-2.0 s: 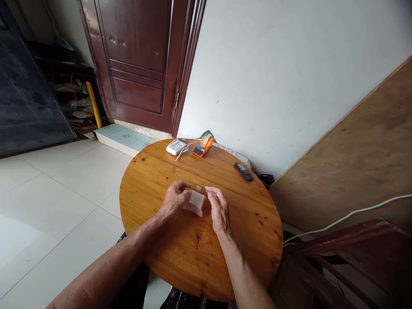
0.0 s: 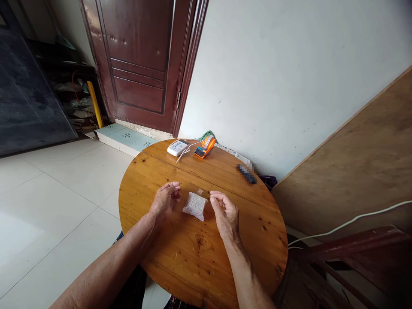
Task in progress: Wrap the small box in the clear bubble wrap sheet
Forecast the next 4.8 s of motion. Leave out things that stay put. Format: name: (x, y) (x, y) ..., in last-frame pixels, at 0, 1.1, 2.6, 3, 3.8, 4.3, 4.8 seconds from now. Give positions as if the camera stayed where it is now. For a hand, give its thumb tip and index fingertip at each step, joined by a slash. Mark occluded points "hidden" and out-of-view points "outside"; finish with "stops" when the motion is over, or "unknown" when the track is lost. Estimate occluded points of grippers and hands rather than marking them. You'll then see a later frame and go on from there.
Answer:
left hand: (179, 188)/(178, 184) (191, 203)/(194, 195) (196, 198)/(195, 194) (193, 201)/(194, 195) stops
right hand: (212, 197)/(210, 198) (207, 191)/(206, 187) (207, 203)/(200, 191) (200, 203)/(203, 188) (200, 203)/(199, 192) (199, 203)/(198, 198) (199, 203)/(198, 198)

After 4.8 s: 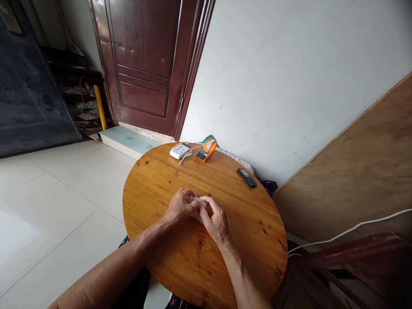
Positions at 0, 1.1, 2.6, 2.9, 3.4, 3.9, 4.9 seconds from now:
clear bubble wrap sheet: (198, 208) (199, 208) (197, 208) (198, 208) (199, 208) (200, 208) (206, 199)
right hand: (201, 205)/(200, 200) (203, 205)/(200, 199) (204, 202)/(205, 194) (198, 202)/(199, 193) (201, 195)/(199, 199) (205, 187)/(202, 189) (209, 199)/(206, 196)

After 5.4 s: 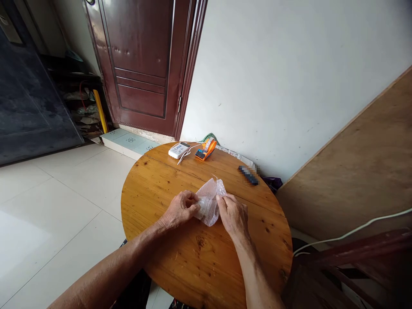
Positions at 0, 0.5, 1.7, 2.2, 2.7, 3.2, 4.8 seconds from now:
clear bubble wrap sheet: (210, 202) (208, 206) (212, 204) (204, 200) (206, 199) (205, 200) (199, 222)
left hand: (197, 206)/(198, 202) (193, 201)/(193, 201) (202, 206)/(204, 203) (191, 194)/(189, 188) (189, 196)/(188, 186) (191, 190)/(191, 198) (182, 186)/(184, 184)
right hand: (218, 196)/(217, 203) (220, 199)/(220, 208) (223, 200)/(217, 199) (228, 204)/(221, 202) (230, 205)/(224, 195) (218, 200)/(216, 201) outside

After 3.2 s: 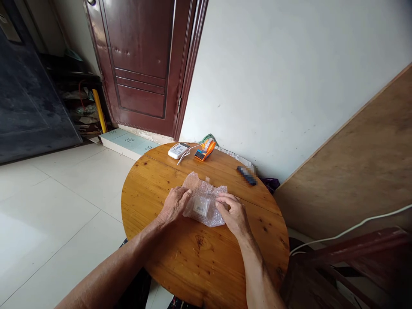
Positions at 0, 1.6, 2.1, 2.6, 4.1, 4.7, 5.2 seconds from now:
clear bubble wrap sheet: (205, 200) (199, 222) (199, 222) (199, 222) (197, 214) (190, 215) (189, 214)
left hand: (191, 190)/(191, 198) (182, 186)/(184, 184) (137, 165)/(149, 161) (192, 198)/(202, 187) (217, 235)/(215, 209) (204, 202)/(206, 203) (202, 204)/(206, 204)
right hand: (217, 200)/(216, 201) outside unknown

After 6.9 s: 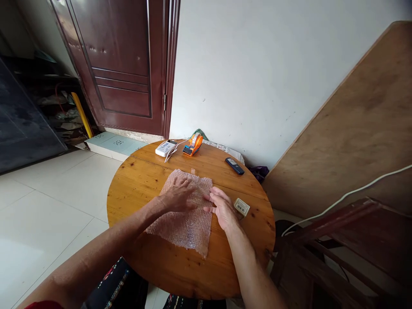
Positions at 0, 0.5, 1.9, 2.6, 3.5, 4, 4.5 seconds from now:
clear bubble wrap sheet: (185, 213) (186, 211) (180, 214) (179, 205) (182, 207) (182, 207) (191, 196)
small cardboard box: (241, 208) (241, 208) (204, 191) (187, 199) (188, 202) stops
left hand: (197, 209)/(198, 191) (207, 231)/(208, 202) (192, 220)/(195, 200) (182, 220)/(183, 190) (179, 215)/(180, 191) (169, 224)/(173, 224) (180, 195)/(181, 196)
right hand: (211, 192)/(211, 187) (213, 191)/(212, 185) (199, 188)/(204, 181) (187, 205)/(187, 184) (188, 210)/(185, 193) (189, 203)/(188, 190) (197, 195)/(197, 192)

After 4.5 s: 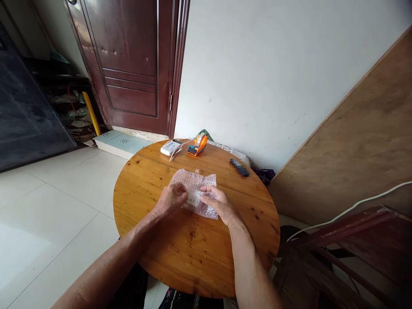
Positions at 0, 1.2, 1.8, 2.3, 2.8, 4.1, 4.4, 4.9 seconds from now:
clear bubble wrap sheet: (195, 193) (191, 192) (190, 192) (187, 184) (186, 189) (202, 189) (202, 194) (197, 192)
left hand: (184, 193)/(185, 195) (187, 195)/(189, 194) (186, 195)/(189, 188) (188, 194)/(189, 189) (164, 191)/(168, 185) (190, 202)/(189, 207) (192, 203)/(195, 202) (193, 203)/(199, 200)
right hand: (201, 194)/(201, 191) (199, 191)/(202, 196) (200, 191)/(202, 194) (192, 195)/(190, 196) (187, 200)/(186, 194) (201, 195)/(196, 187) (211, 189)/(214, 187) (206, 195)/(211, 187)

